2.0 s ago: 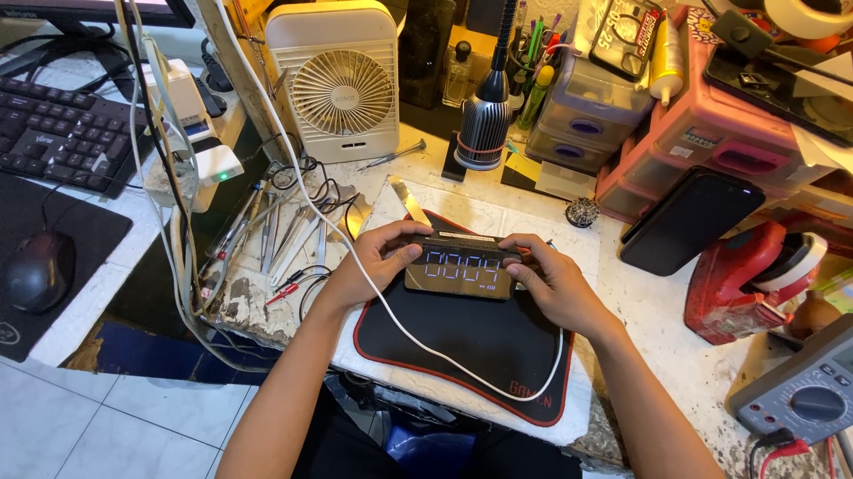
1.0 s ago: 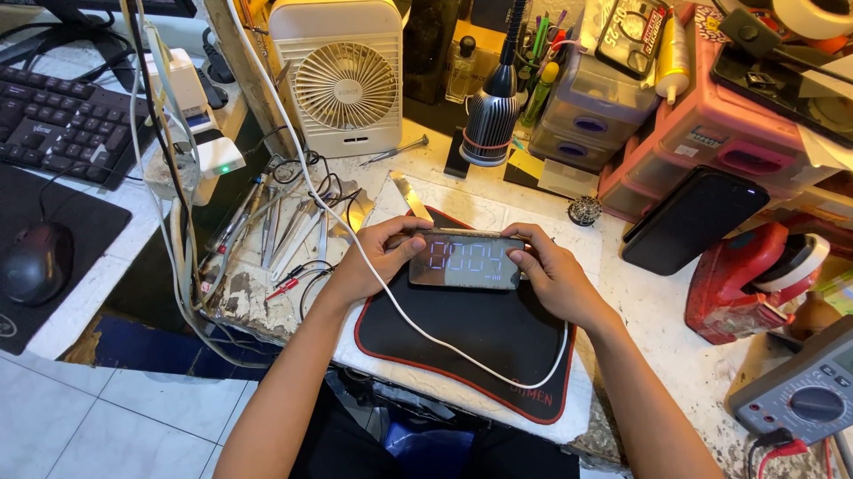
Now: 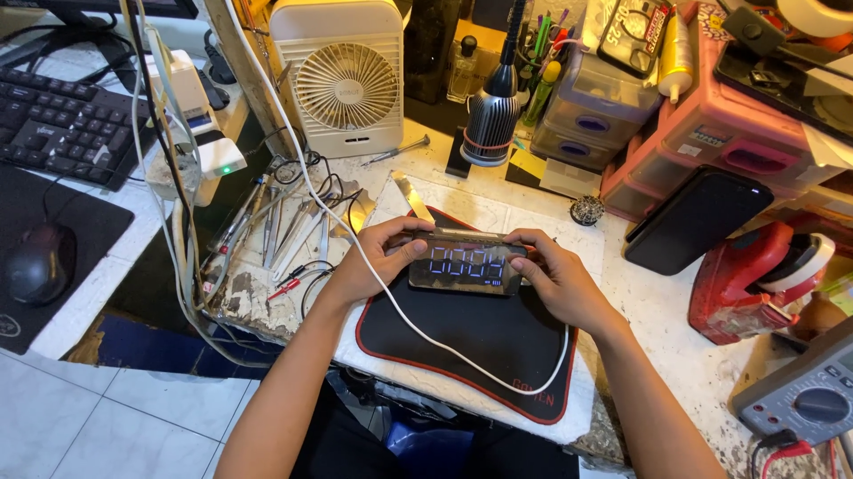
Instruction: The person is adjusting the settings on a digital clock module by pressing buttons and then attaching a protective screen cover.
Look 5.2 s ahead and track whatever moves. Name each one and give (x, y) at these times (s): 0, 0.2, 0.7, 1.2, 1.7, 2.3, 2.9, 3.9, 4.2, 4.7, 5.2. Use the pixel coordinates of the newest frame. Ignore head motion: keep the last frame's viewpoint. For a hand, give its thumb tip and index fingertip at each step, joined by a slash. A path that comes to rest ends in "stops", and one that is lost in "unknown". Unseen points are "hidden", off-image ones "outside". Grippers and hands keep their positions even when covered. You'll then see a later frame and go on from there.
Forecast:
left hand: (427, 238)/(432, 222) (425, 237)/(430, 222) (443, 275)/(435, 220) (430, 256)/(435, 214) (431, 252)/(435, 211) (432, 252)/(436, 219) (430, 253)/(436, 221) (429, 253)/(434, 222) (430, 254)/(435, 226) (429, 255)/(435, 227) (434, 272)/(437, 227)
right hand: (513, 260)/(506, 238) (515, 254)/(507, 234) (512, 256)/(504, 235) (516, 257)/(508, 237) (519, 257)/(510, 235) (517, 258)/(510, 235) (513, 260)/(506, 238) (512, 266)/(505, 243) (510, 274)/(504, 249) (509, 275)/(503, 251) (504, 285)/(505, 243)

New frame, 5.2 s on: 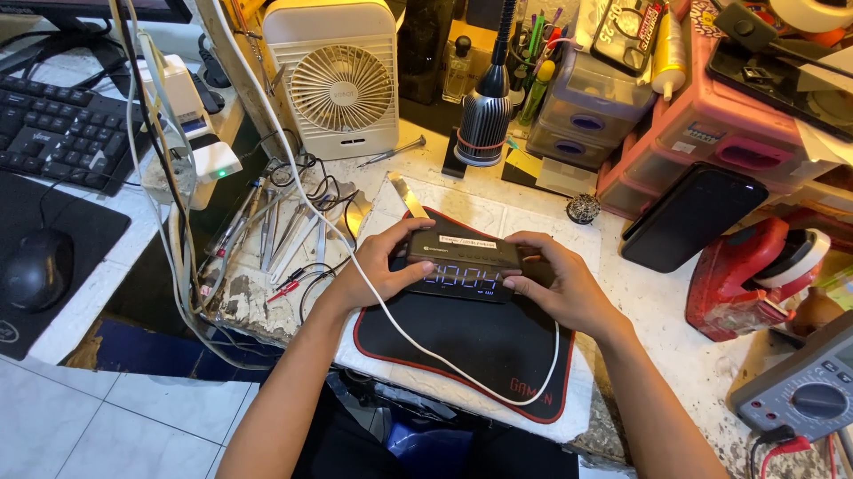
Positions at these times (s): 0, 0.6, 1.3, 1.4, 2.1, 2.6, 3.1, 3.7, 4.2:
black digital clock: (462, 263) (463, 266) (462, 268) (462, 268) (462, 261) (469, 261) (492, 229) (483, 247) (478, 255)
left hand: (431, 275)/(434, 230) (432, 279)/(436, 231) (424, 277)/(441, 229) (424, 278)/(440, 229) (429, 271)/(431, 221) (436, 279)/(436, 217) (423, 236)/(425, 185) (431, 267)/(437, 213) (430, 275)/(437, 225)
right hand: (501, 287)/(502, 244) (507, 291)/(507, 239) (506, 300)/(504, 241) (504, 304)/(504, 242) (505, 269)/(505, 233) (501, 289)/(502, 237) (537, 254)/(540, 195) (512, 280)/(519, 224) (511, 288)/(516, 234)

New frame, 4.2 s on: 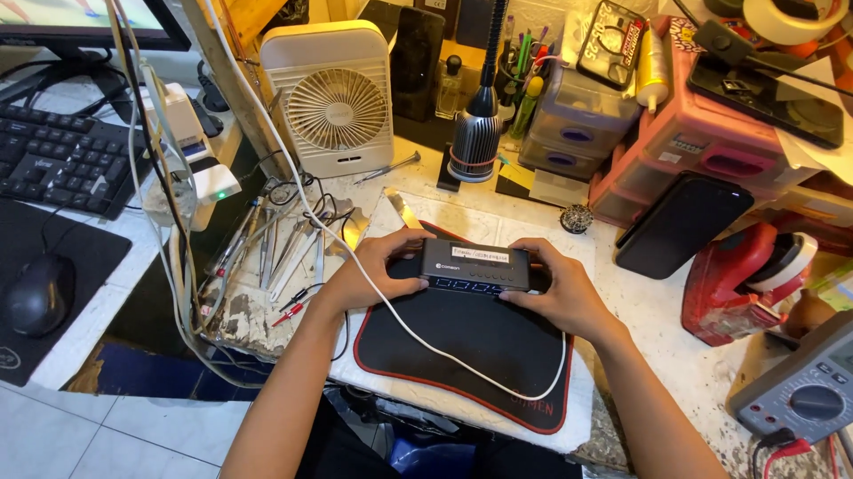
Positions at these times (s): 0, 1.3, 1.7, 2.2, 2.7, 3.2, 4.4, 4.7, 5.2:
left hand: (426, 289)/(432, 239) (431, 305)/(446, 247) stops
right hand: (506, 299)/(509, 245) (504, 306)/(505, 264) stops

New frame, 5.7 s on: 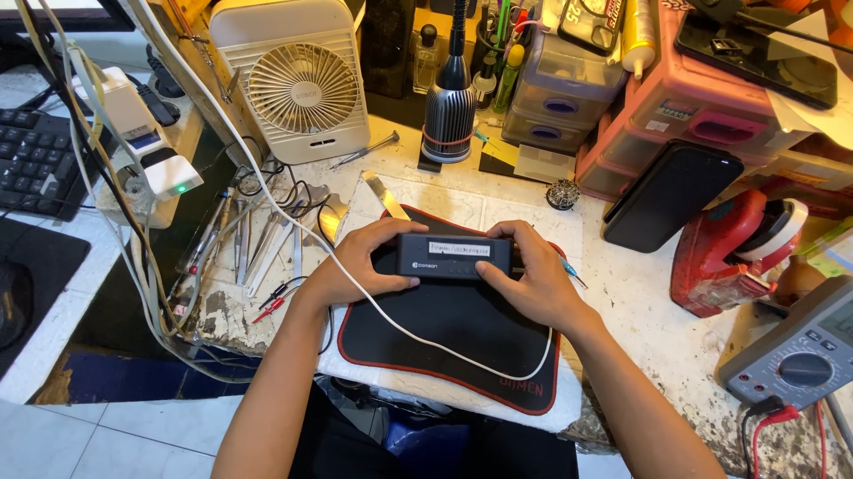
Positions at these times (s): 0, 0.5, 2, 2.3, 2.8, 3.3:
left hand: (417, 285)/(425, 228) (415, 257)/(409, 208) (407, 258)/(405, 199) (410, 245)/(409, 208) (411, 249)/(408, 206) (416, 250)/(414, 211)
right hand: (482, 264)/(491, 234) (483, 256)/(491, 211) (486, 257)/(491, 220) stops

